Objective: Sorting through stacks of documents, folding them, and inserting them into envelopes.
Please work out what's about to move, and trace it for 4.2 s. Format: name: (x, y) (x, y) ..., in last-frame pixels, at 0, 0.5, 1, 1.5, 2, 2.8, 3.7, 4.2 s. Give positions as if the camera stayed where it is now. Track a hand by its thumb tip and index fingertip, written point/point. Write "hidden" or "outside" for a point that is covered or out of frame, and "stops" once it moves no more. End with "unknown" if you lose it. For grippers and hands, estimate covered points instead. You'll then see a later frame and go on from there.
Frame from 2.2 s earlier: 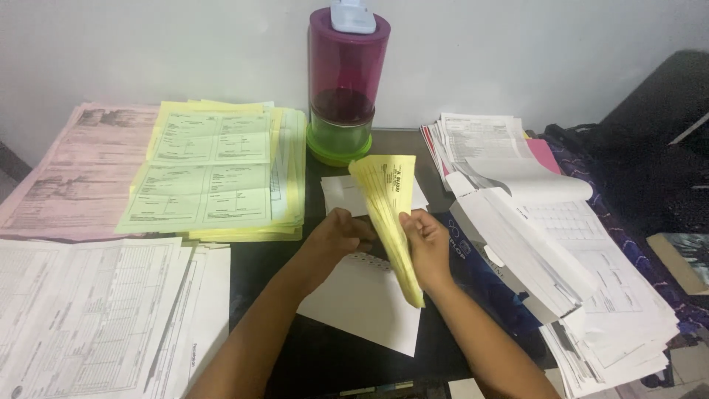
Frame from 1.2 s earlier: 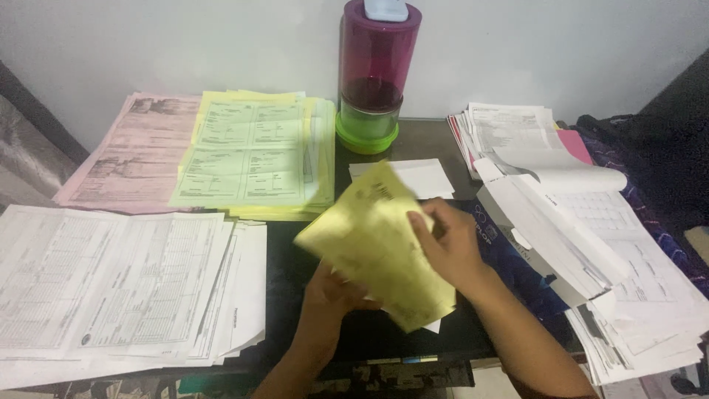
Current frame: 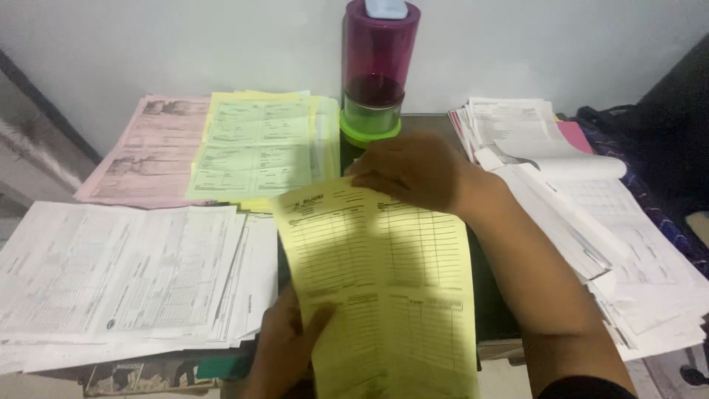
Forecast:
yellow printed form: (382, 290) (267, 159) (262, 155) (269, 163) stops
white envelope: (389, 259) (389, 259) (389, 259) (389, 259) (389, 259) (371, 257) outside (630, 178)
left hand: (339, 306)/(314, 269) (225, 114)/(214, 119) (250, 67)/(236, 58) outside (425, 98)/(420, 74) (367, 281)/(370, 231) (572, 255)/(575, 226) (569, 255)/(561, 227)
right hand: (356, 179)/(362, 174) (404, 201)/(418, 172) (381, 216)/(394, 186) (377, 224)/(383, 193) (376, 233)/(388, 214) (378, 251)/(377, 246) outside (673, 202)/(685, 207)

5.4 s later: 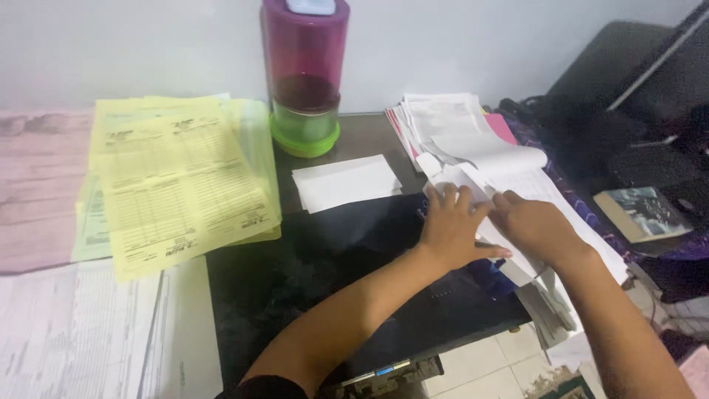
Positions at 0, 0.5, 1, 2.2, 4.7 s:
left hand: (508, 257)/(483, 203) (509, 258)/(481, 204) (507, 249)/(481, 202) (425, 170)/(405, 159) (324, 8)/outside
right hand: (500, 221)/(505, 215) (514, 235)/(504, 224) (527, 244)/(546, 240) (515, 237)/(509, 228) (341, 221)/(334, 204)

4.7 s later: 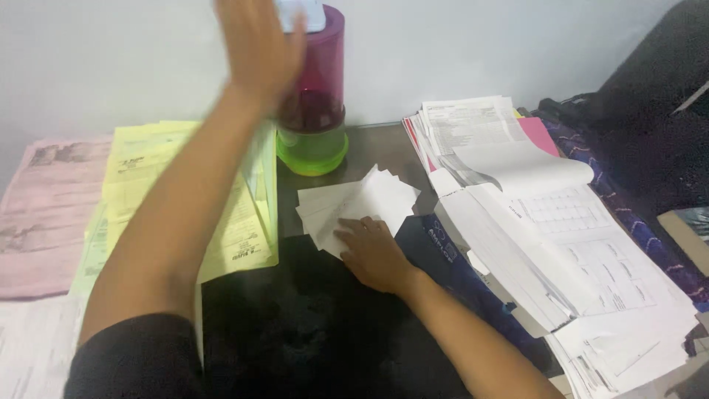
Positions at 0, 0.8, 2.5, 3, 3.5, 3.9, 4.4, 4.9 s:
white envelope: (366, 211) (377, 253) (355, 324) (359, 320) (363, 318) (373, 302) (359, 321) (359, 321)
green printed form: hidden hidden hidden hidden hidden (368, 257) (385, 228) (326, 245)
left hand: (310, 33)/(289, 5) (327, 247)/(325, 245) outside (354, 17)/outside (348, 239)/(324, 210) (320, 265)/(311, 266) (346, 275)/(315, 235) (334, 266)/(325, 253)
right hand: (341, 253)/(335, 234) (328, 264)/(342, 253) (345, 270)/(342, 286) (350, 275)/(341, 282) (339, 264)/(333, 261) (357, 239)/(356, 225) (400, 200)/(406, 198) (329, 257)/(351, 236)

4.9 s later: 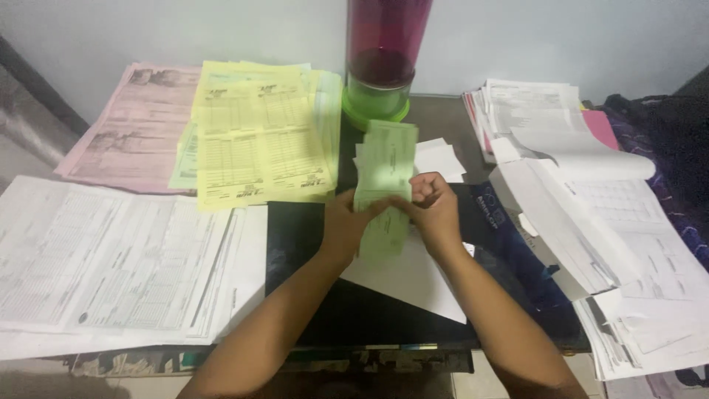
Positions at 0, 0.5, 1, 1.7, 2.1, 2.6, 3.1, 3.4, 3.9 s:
green printed form: (385, 186) (374, 172) (364, 251) (337, 311) (248, 119) (245, 130) (253, 129) (251, 129) (245, 125)
left hand: (392, 203)/(382, 195) (377, 198)/(336, 173) (316, 307)/(316, 326) (307, 286)/(308, 266) (214, 93)/(192, 88) (205, 108)/(188, 105) (227, 113)/(195, 105) (236, 100)/(210, 98) (240, 105)/(197, 90)
right hand: (387, 197)/(409, 183) (440, 165)/(441, 168) (449, 133)/(471, 139) (359, 172)/(350, 163) (403, 181)/(411, 171) (328, 182)/(331, 168) (314, 130)/(332, 121) (304, 135)/(325, 120) (303, 123)/(325, 100)

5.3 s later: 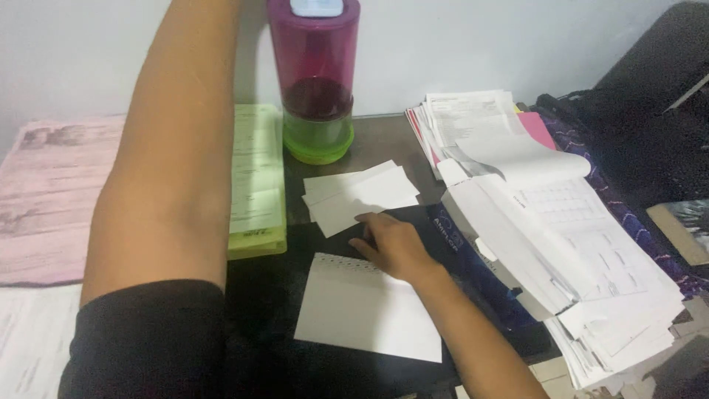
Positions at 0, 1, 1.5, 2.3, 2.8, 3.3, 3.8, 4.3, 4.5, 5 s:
white envelope: (369, 310) (369, 310) (369, 310) (359, 301) (376, 344) outside (583, 194) (508, 216) (517, 218) (501, 210)
left hand: (293, 51)/outside (320, 46)/(310, 15) unknown
right hand: (354, 242)/(357, 220) (353, 243)/(356, 220) (351, 244)/(357, 225) (345, 277)/(351, 270) (426, 349)/(416, 343) outside (643, 234)/(651, 237) (542, 243)/(551, 236) (555, 242)/(563, 236) (524, 238)/(532, 231)

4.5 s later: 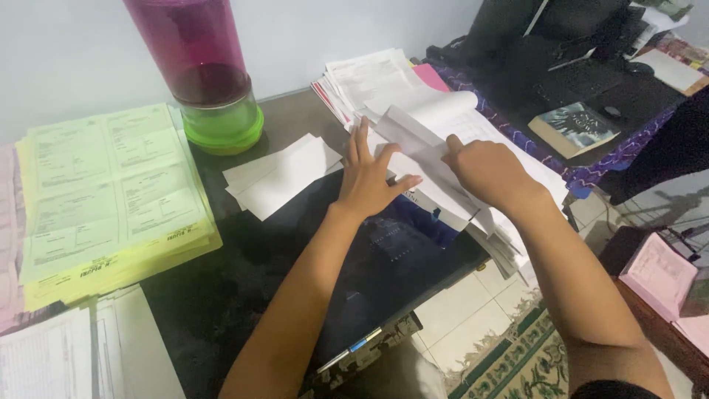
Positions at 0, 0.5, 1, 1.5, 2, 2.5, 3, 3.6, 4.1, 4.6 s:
white envelope: (423, 150) (411, 149) (435, 161) (433, 160) (446, 174) hidden hidden hidden hidden hidden
white envelope: (284, 177) (284, 177) (284, 177) (284, 177) (284, 177) (293, 168) (284, 175) (298, 206) (261, 261) (292, 291)
left hand: (419, 182)/(395, 149) (420, 180)/(396, 149) (416, 178)/(419, 166) (418, 174)/(425, 161) (415, 177)/(422, 155) (274, 174)/(257, 157) (247, 186)/(242, 162) (259, 183)/(256, 159) (208, 224)/(200, 205) (230, 237)/(233, 227)
right hand: (453, 157)/(459, 152) (433, 164)/(438, 157) (450, 178)/(452, 159) (447, 177)/(455, 177) (462, 191)/(465, 188) (472, 189)/(474, 190) (287, 210)/(284, 186) (277, 210)/(283, 180) (256, 242)/(264, 237) (284, 271)/(285, 283)

